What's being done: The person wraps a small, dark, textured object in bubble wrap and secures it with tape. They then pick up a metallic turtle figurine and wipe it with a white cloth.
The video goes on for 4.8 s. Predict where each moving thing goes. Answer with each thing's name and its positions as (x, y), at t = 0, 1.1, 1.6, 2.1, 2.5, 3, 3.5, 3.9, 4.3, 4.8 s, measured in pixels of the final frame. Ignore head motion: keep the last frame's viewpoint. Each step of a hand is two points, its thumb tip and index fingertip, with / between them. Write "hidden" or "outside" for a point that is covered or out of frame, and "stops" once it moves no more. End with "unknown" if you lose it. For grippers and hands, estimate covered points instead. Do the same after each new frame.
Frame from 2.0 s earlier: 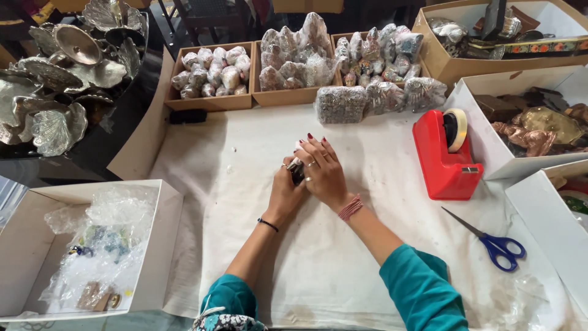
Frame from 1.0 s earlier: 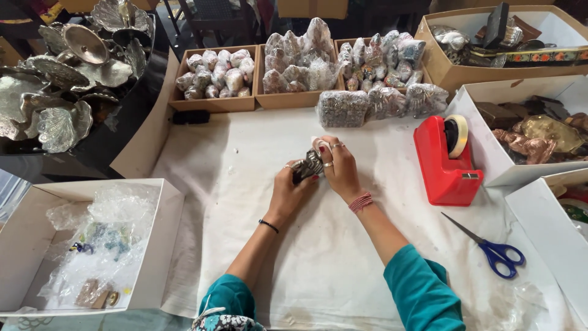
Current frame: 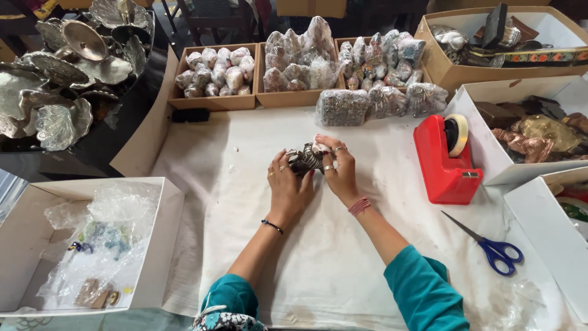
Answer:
dark ridged metallic figurine: (304, 161) (289, 171) (293, 167) (291, 170) (294, 173) (295, 173) (295, 172) (295, 173) (294, 173) (290, 176)
small white cloth: (321, 148) (297, 163) (314, 164) (306, 160) (308, 159) (303, 157) (304, 160) (308, 167) (307, 162) (296, 166)
left hand: (312, 174)/(290, 153) (304, 177)/(299, 166) (305, 177)/(295, 161) (304, 175)/(297, 163) (280, 161)/(287, 157) (286, 161)/(292, 153) (284, 161)/(291, 153) (282, 161)/(290, 155) stops
right hand: (328, 153)/(319, 139) (303, 168)/(294, 154) (314, 164)/(305, 154) (315, 165)/(308, 157) (311, 166)/(307, 160) (311, 166)/(307, 159) (306, 164)/(302, 157) (312, 163)/(309, 157) (313, 162)/(310, 158) (302, 164)/(301, 156)

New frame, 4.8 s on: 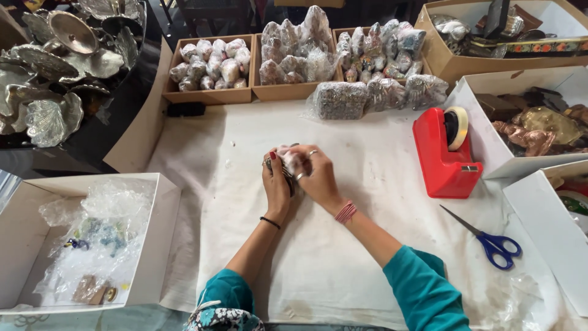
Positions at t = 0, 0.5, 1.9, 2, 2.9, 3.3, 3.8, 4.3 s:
dark ridged metallic figurine: (286, 170) (283, 163) (291, 170) (291, 170) (279, 162) (281, 162) (281, 158) (297, 166)
small white cloth: (292, 161) (288, 165) (306, 158) (309, 158) (297, 153) (294, 155) (298, 157) (300, 146)
left hand: (273, 156)/(282, 150) (269, 155)/(281, 152) (286, 158)/(286, 153) (287, 159)/(287, 154) (269, 152)/(275, 144) (269, 154)/(275, 150) (274, 154)/(274, 146) (311, 170)/(299, 146)
right hand: (298, 158)/(297, 151) (295, 176)/(292, 167) (308, 158)/(307, 152) (307, 158)/(307, 155) (308, 160)/(304, 151) (307, 161)/(299, 152) (303, 167)/(300, 159) (310, 146)/(309, 137)

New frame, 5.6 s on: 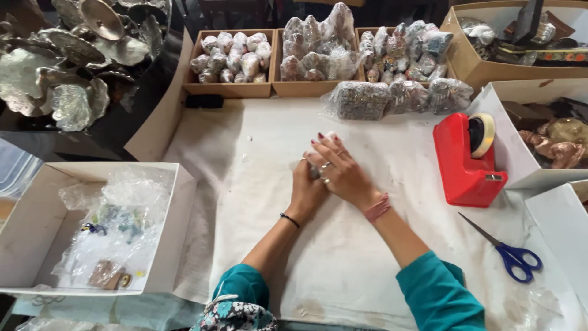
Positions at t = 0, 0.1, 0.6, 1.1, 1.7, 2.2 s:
dark ridged metallic figurine: (315, 169) (321, 163) (327, 160) (333, 161) (310, 154) (303, 153)
small white cloth: (328, 143) (326, 151) (341, 156) (350, 156) (317, 166) (316, 172)
left hand: (328, 168)/(323, 153) (331, 172)/(321, 147) (339, 180)/(331, 133) (329, 168)/(326, 155) (293, 154)/(317, 153) (280, 155)/(302, 153)
right hand: (323, 165)/(310, 152) (331, 169)/(317, 154) (344, 170)/(342, 173) (352, 162)/(347, 149) (318, 187)/(316, 159) (323, 178)/(318, 163)

